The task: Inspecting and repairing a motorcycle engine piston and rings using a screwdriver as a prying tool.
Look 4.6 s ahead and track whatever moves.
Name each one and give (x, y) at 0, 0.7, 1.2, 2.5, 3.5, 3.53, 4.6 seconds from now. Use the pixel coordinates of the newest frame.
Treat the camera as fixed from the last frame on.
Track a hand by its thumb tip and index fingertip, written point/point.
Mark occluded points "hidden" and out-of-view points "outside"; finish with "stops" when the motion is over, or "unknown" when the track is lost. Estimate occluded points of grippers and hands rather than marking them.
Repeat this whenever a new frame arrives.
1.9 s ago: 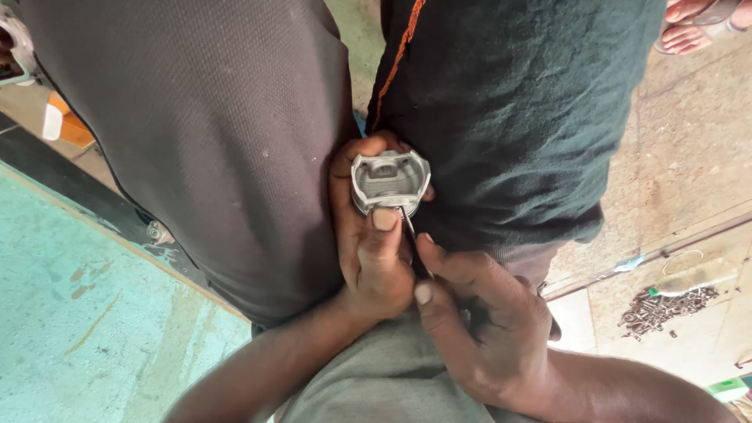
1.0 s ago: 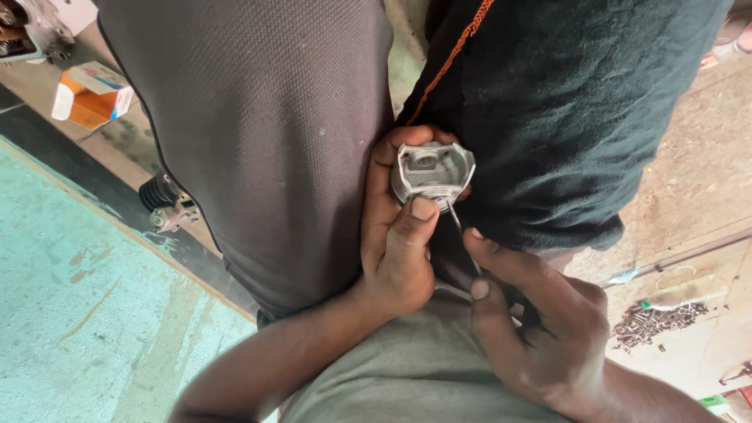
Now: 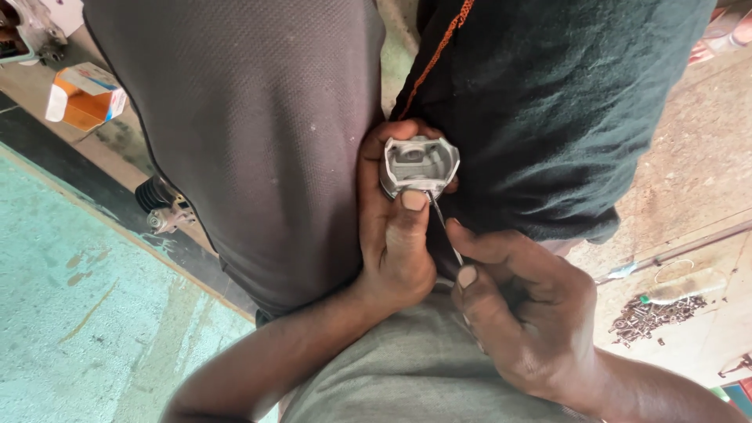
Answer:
green-handled screwdriver: (457, 255) (468, 255) (463, 250) (466, 249) (513, 283) (511, 279) (495, 262)
left hand: (417, 196)/(415, 137) (420, 201)/(412, 136) (423, 199)/(408, 139) (424, 196)/(413, 138) (431, 203)/(425, 143) (430, 202)/(423, 143) (412, 201)/(409, 139)
right hand: (471, 277)/(455, 235) (487, 264)/(453, 235) (477, 272)/(453, 236) (474, 264)/(465, 230) (525, 299)/(517, 254) (525, 300)/(515, 251) (527, 318)/(512, 271)

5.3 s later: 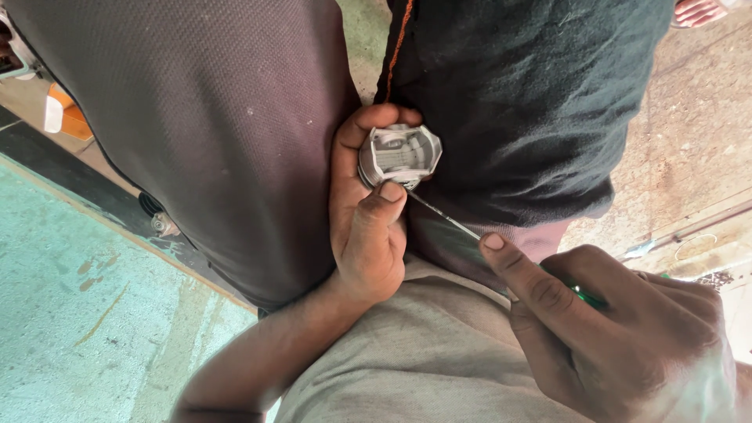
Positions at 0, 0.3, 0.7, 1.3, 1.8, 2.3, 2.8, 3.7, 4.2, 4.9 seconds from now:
silver engine piston: (401, 155) (399, 154) (403, 155) (399, 161) (357, 177) (243, 328) (328, 271) (425, 188) (440, 186) (440, 193)
green-handled screwdriver: (479, 239) (475, 231) (590, 267) (571, 189) (601, 242) (531, 272) (463, 301) (608, 184) (601, 198) (574, 184)
left hand: (396, 185)/(387, 120) (398, 185)/(386, 120) (399, 187)/(394, 121) (395, 188)/(397, 123) (317, 212)/(353, 128) (190, 366)/(212, 279) (279, 322)/(310, 191) (432, 232)/(403, 115) (454, 254)/(397, 143) (448, 265)/(397, 142)
right hand: (515, 295)/(489, 243) (512, 285)/(489, 232) (604, 275)/(590, 245) (507, 179)/(512, 163) (493, 231)/(509, 217) (436, 293)/(462, 297) (421, 272)/(413, 251) (499, 205)/(492, 190) (490, 199)/(510, 201) (492, 204)/(509, 208)

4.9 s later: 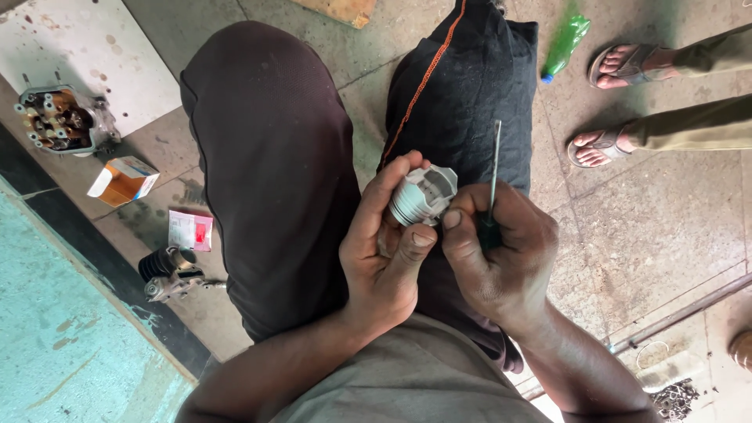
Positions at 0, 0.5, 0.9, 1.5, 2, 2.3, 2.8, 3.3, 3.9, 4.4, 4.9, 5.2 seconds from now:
green-handled screwdriver: (491, 200) (467, 257) (481, 241) (469, 243) (479, 243) (486, 247) (534, 217) (481, 197) (487, 198) (485, 195) (484, 193) (464, 201)
left hand: (427, 235)/(403, 170) (415, 220)/(409, 164) (415, 214)/(417, 162) (415, 206)/(419, 162) (426, 213)/(427, 168) (419, 213)/(424, 168) (431, 224)/(416, 160) (435, 226)/(417, 168) (438, 237)/(405, 185) (438, 237)/(407, 179) (442, 239)/(412, 183) (436, 234)/(406, 180)
right hand: (451, 209)/(461, 216) (446, 214)/(458, 201) (446, 216)/(454, 197) (446, 208)/(453, 198) (447, 225)/(455, 205) (458, 217)/(466, 202) (468, 223)/(479, 214) (454, 209)/(466, 214) (456, 220)/(455, 221) (460, 217)/(463, 215) (456, 210)/(462, 211) (448, 212)/(459, 210)

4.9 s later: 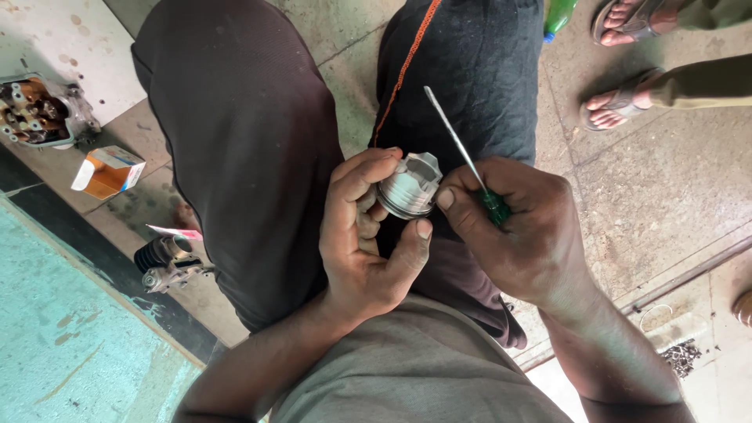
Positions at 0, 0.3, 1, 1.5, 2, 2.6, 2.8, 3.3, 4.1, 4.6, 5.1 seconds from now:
silver engine piston: (410, 186) (401, 184) (391, 184) (377, 185) (375, 180) (369, 183) (371, 184) (376, 178) (379, 181) (371, 183) (373, 182)
green-handled screwdriver: (474, 170) (452, 179) (408, 251) (468, 203) (444, 262) (442, 266) (442, 264) (449, 266) (442, 253) (427, 236) (432, 229)
left hand: (428, 226)/(390, 166) (421, 221)/(383, 163) (405, 209)/(382, 153) (386, 207)/(360, 156) (383, 197)/(362, 153) (381, 200)/(361, 157) (383, 200)/(364, 155) (384, 200)/(355, 150) (386, 200)/(365, 154) (380, 200)/(364, 151) (376, 198)/(362, 153)
right hand: (443, 192)/(450, 192) (435, 193)/(447, 191) (424, 229)/(422, 209) (480, 236)/(458, 183) (464, 286)/(445, 239) (466, 284)/(442, 241) (466, 276)/(441, 240) (469, 292)/(448, 252) (487, 289)/(462, 263) (472, 273)/(443, 246) (476, 256)/(448, 229)

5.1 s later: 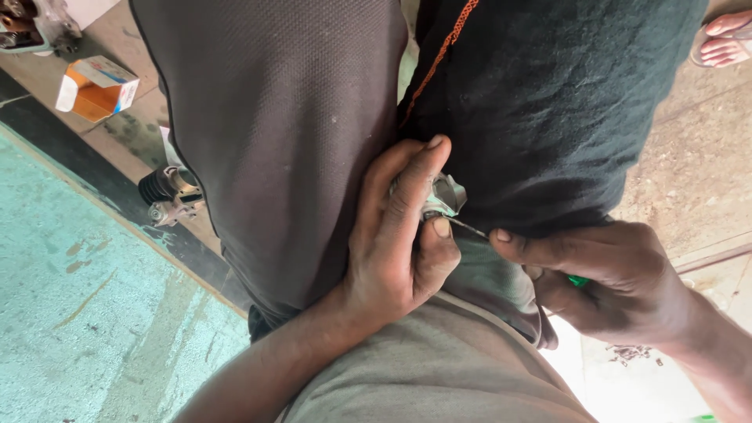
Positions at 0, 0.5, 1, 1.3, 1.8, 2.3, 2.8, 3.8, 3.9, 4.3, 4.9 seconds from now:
silver engine piston: (442, 197) (431, 198) (427, 198) (427, 200) (434, 210) (432, 200) (431, 200) (424, 210) (423, 210) (416, 210) (414, 211)
green-handled screwdriver: (486, 236) (477, 246) (476, 246) (475, 248) (471, 246) (486, 259) (477, 251) (464, 246) stops
left hand: (444, 220)/(431, 152) (433, 221)/(413, 156) (435, 219)/(409, 160) (436, 223)/(413, 163) (441, 221)/(422, 163) (439, 221)/(419, 158) (439, 223)/(418, 157) (431, 228)/(416, 167) (428, 227)/(416, 167) (418, 226)/(412, 167) (415, 226)/(412, 168)
right hand: (537, 277)/(511, 244) (524, 285)/(499, 256) (514, 284)/(493, 255) (508, 284)/(492, 258) (504, 277)/(493, 266) (523, 302)/(510, 274) (515, 287)/(497, 260) (508, 265)/(482, 260) (504, 267)/(479, 257) (509, 271)/(481, 255) (521, 281)/(487, 250)

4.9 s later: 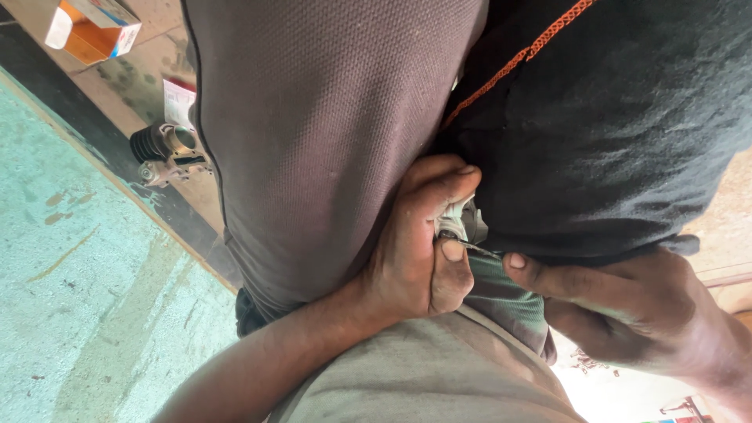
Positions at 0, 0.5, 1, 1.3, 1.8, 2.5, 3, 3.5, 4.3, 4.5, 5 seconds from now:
silver engine piston: (462, 222) (467, 225) (495, 236) (520, 255) (583, 269) (617, 312) (597, 261) (621, 253) (688, 269) (679, 277) (648, 285)
green-handled screwdriver: (495, 255) (534, 260) (585, 266) (570, 272) (671, 272) (697, 283) (706, 222) outside outside outside outside
left hand: (462, 239)/(466, 176) (466, 245)/(470, 190) (488, 278)/(476, 176) (522, 306)/(520, 207) (345, 317)/(248, 191) outside/(743, 261) (605, 330)/(604, 202) (631, 305)/(594, 220) (698, 319)/(705, 231) (691, 330)/(683, 274) (662, 352)/(672, 290)
right hand: (546, 304)/(520, 269) (539, 290)/(510, 260) (541, 273)/(561, 235) (534, 290)/(539, 249) (620, 325)/(609, 273) (677, 346)/(661, 330) (641, 268)/(642, 204) outside outside outside outside

